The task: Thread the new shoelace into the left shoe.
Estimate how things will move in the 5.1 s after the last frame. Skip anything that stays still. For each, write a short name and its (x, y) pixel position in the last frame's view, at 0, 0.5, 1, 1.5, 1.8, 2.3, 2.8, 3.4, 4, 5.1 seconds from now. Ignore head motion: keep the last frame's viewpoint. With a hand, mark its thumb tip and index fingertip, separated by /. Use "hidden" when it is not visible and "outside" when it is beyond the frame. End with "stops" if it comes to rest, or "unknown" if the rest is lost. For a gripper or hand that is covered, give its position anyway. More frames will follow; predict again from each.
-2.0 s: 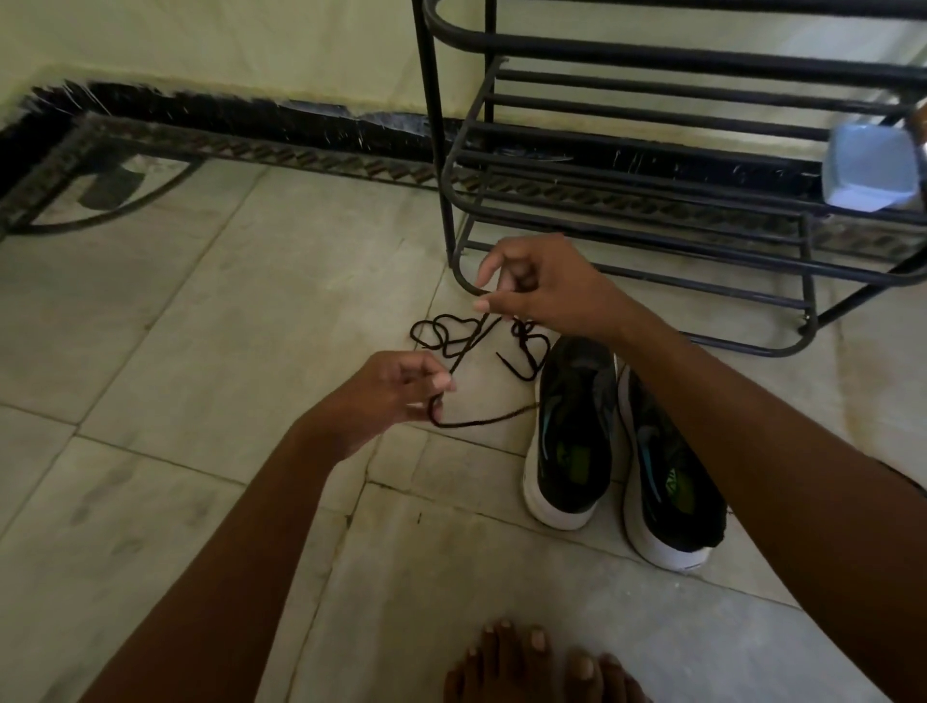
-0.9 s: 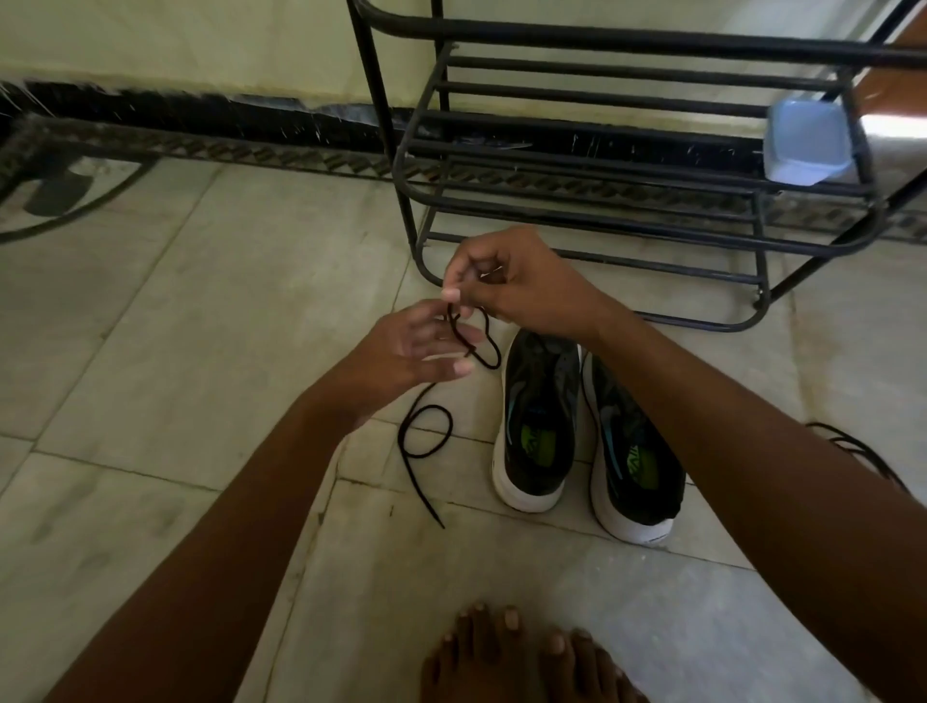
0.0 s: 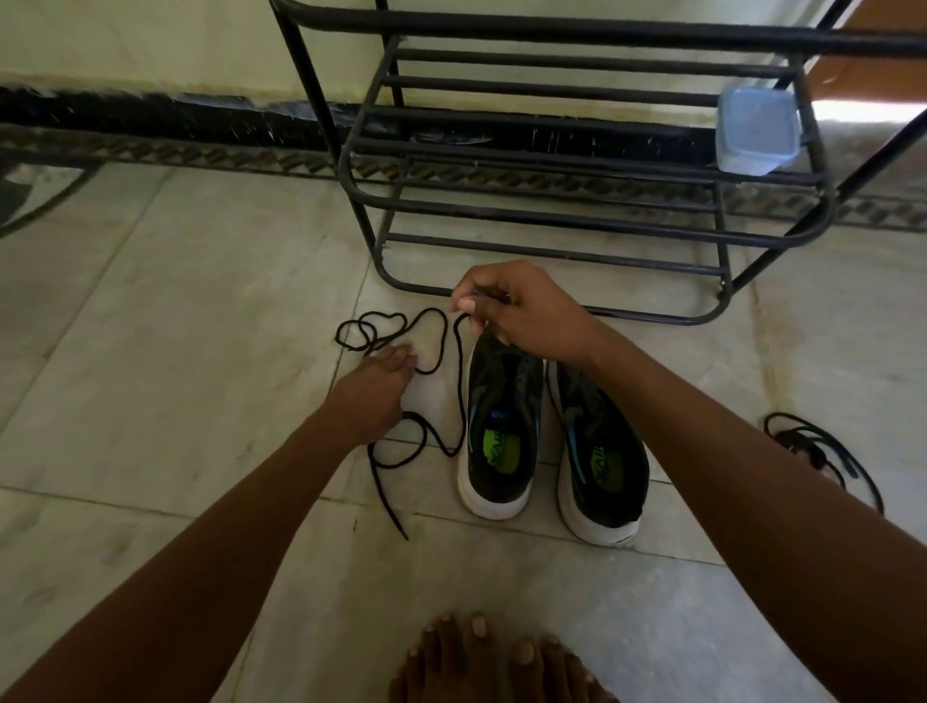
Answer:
black shoelace: (461, 399) (445, 397) (432, 439) (438, 439) (416, 404) (432, 391) stops
left hand: (393, 395)/(416, 350) (421, 350)/(424, 342) (382, 532)/(403, 508) (387, 378)/(380, 362) (397, 334)/(404, 329) (419, 338)/(424, 318) (415, 337)/(427, 322) (414, 333)/(419, 321) (419, 329)/(424, 318) (428, 335)/(430, 326)
right hand: (466, 300)/(458, 312) (447, 314)/(431, 332) (405, 368)/(407, 367) (428, 324)/(429, 324) (441, 333)/(435, 323) (464, 336)/(457, 328) (471, 328)/(464, 320) (460, 360)/(458, 354) (446, 363)/(445, 342) (439, 344)/(438, 352)

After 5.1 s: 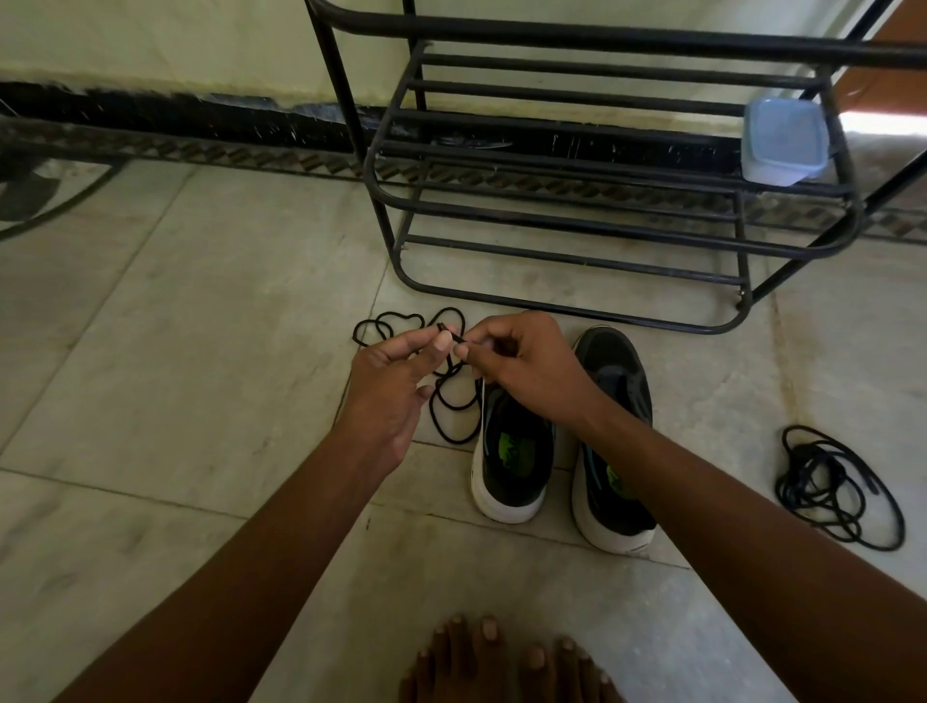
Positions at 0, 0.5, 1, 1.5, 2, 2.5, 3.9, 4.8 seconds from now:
black shoelace: (450, 394) (449, 393) (431, 361) (452, 366) (449, 376) (435, 377) (433, 390) (422, 396)
left hand: (450, 336)/(452, 327) (448, 335)/(449, 325) (416, 285)/(424, 280) (439, 367)/(443, 360) (444, 355)/(450, 359) (406, 316)/(402, 321) (417, 341)/(432, 339) (401, 321)/(416, 321)
right hand: (460, 346)/(458, 353) (458, 351)/(457, 354) (434, 371)/(442, 400) (465, 328)/(477, 343) (463, 323)/(470, 340) (438, 389)/(467, 410) (442, 378)/(465, 389) (426, 422)/(440, 428)

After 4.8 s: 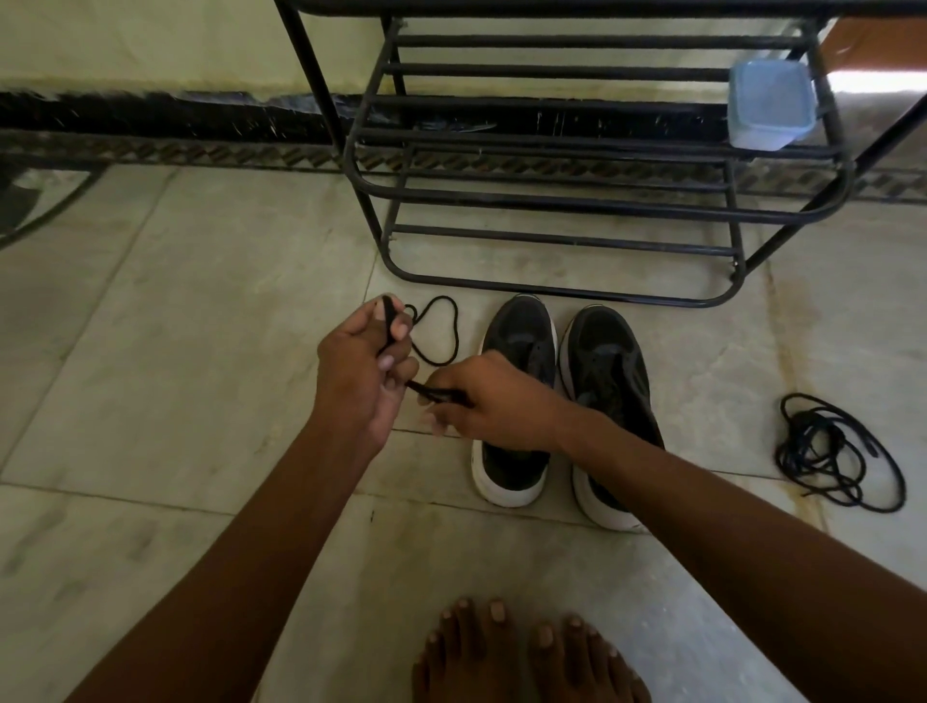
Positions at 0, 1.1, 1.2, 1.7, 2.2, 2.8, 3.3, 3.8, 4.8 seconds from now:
black shoelace: (416, 386) (429, 350) (428, 351) (416, 358) (418, 393) (424, 341) (435, 342) (474, 356) (479, 422)
left hand: (389, 312)/(405, 311) (408, 347)/(419, 336) (402, 350)/(413, 341) (379, 346)/(380, 344) (386, 344)/(383, 345) (412, 317)/(415, 306) (425, 320)/(421, 311) (450, 340)/(475, 328) (478, 306)/(459, 297)
right hand: (421, 411)/(435, 417) (498, 321)/(508, 335) (498, 320)/(508, 335) (489, 329)/(502, 346) (450, 372)/(462, 370) (425, 345)/(430, 376) (432, 348)/(429, 358) (476, 293)/(463, 310) (495, 344)/(490, 360)

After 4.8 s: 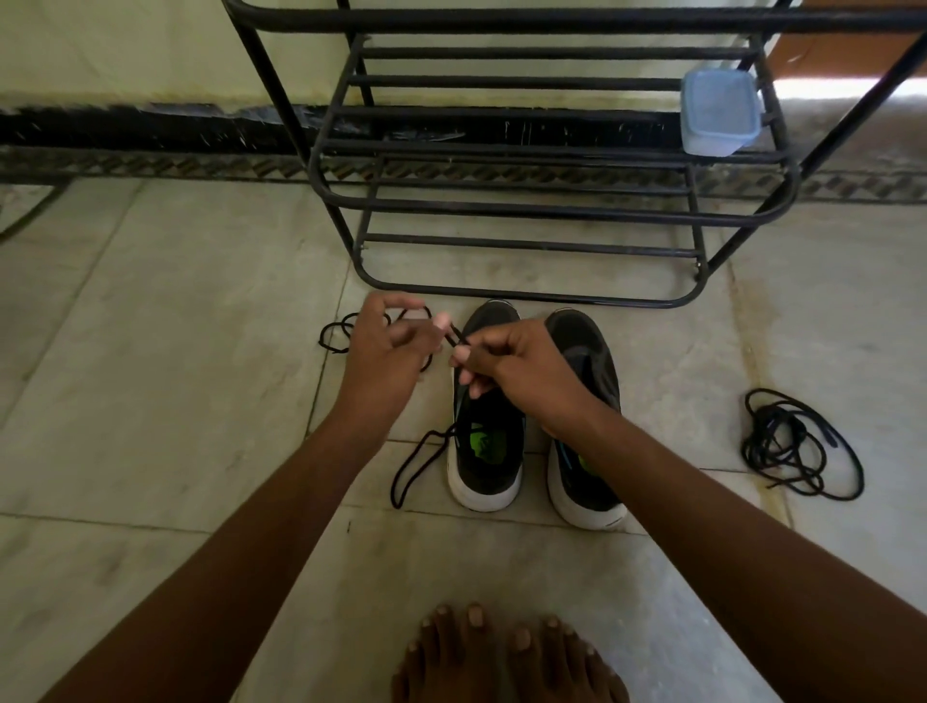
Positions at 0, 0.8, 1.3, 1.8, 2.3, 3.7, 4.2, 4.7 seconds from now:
black shoelace: (449, 428) (447, 429) (442, 428) (436, 435) (443, 441) stops
left hand: (443, 313)/(425, 305) (440, 334)/(439, 338) (405, 294)/(426, 288) (491, 345)/(496, 343) (478, 355)/(500, 356) (496, 348)/(489, 347) (502, 344)/(494, 343) (502, 356)/(494, 346)
right hand: (463, 350)/(459, 366) (442, 355)/(440, 378) (512, 329)/(501, 334) (524, 371)/(526, 358) (531, 368)/(529, 363) (527, 360)/(520, 351) (524, 345)/(524, 350) (545, 309)/(549, 321)

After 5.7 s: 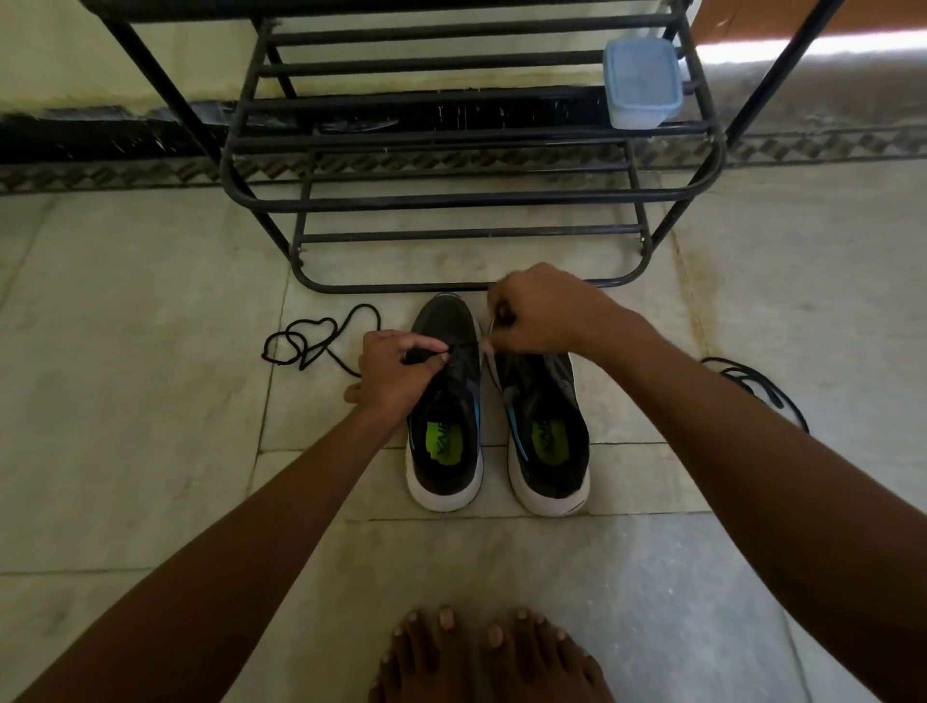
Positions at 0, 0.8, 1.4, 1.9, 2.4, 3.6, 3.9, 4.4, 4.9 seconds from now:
black shoelace: (463, 346) (479, 321) (478, 340) (421, 353) (365, 313) (405, 321) (472, 274) (475, 309) (500, 298)
left hand: (450, 353)/(445, 342) (445, 357)/(446, 348) (407, 343)/(409, 342) (385, 355)/(389, 349) (274, 269)/(310, 280) (401, 333)/(409, 336) (388, 264)/(372, 243) (450, 361)/(425, 339) (422, 352)/(421, 360)
right hand: (489, 335)/(504, 319) (527, 256)/(523, 271) (532, 339)/(540, 318) (465, 387)/(449, 343) (399, 329)/(396, 326) (424, 264)/(412, 266) (477, 206)/(467, 222) (466, 315)/(457, 317) (458, 332)/(452, 337)

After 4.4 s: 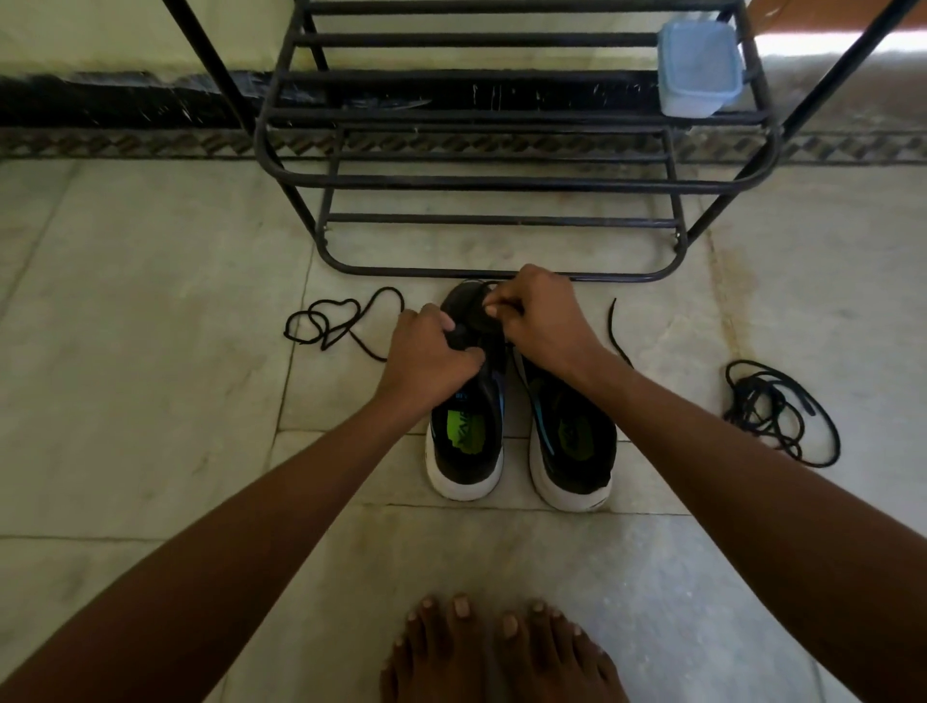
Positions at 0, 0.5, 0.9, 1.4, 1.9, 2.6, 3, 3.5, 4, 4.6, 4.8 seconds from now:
black shoelace: (507, 297) (532, 288) (542, 287) (531, 285) (526, 281) stops
left hand: (478, 350)/(454, 326) (448, 339)/(447, 347) (442, 340)/(448, 344) (439, 342)/(449, 341) (438, 338)/(450, 337) (434, 332)/(449, 336) (439, 340)/(450, 338) (452, 350)/(447, 340) stops
right hand: (498, 303)/(488, 305) (487, 321)/(480, 325) (473, 339)/(464, 343) (472, 342)/(462, 344) (470, 348)/(466, 334) (468, 347)/(460, 348) (469, 339)/(457, 341) (468, 347)/(458, 339) (473, 338)/(459, 340) (470, 339)/(455, 339) (461, 343)/(459, 336)

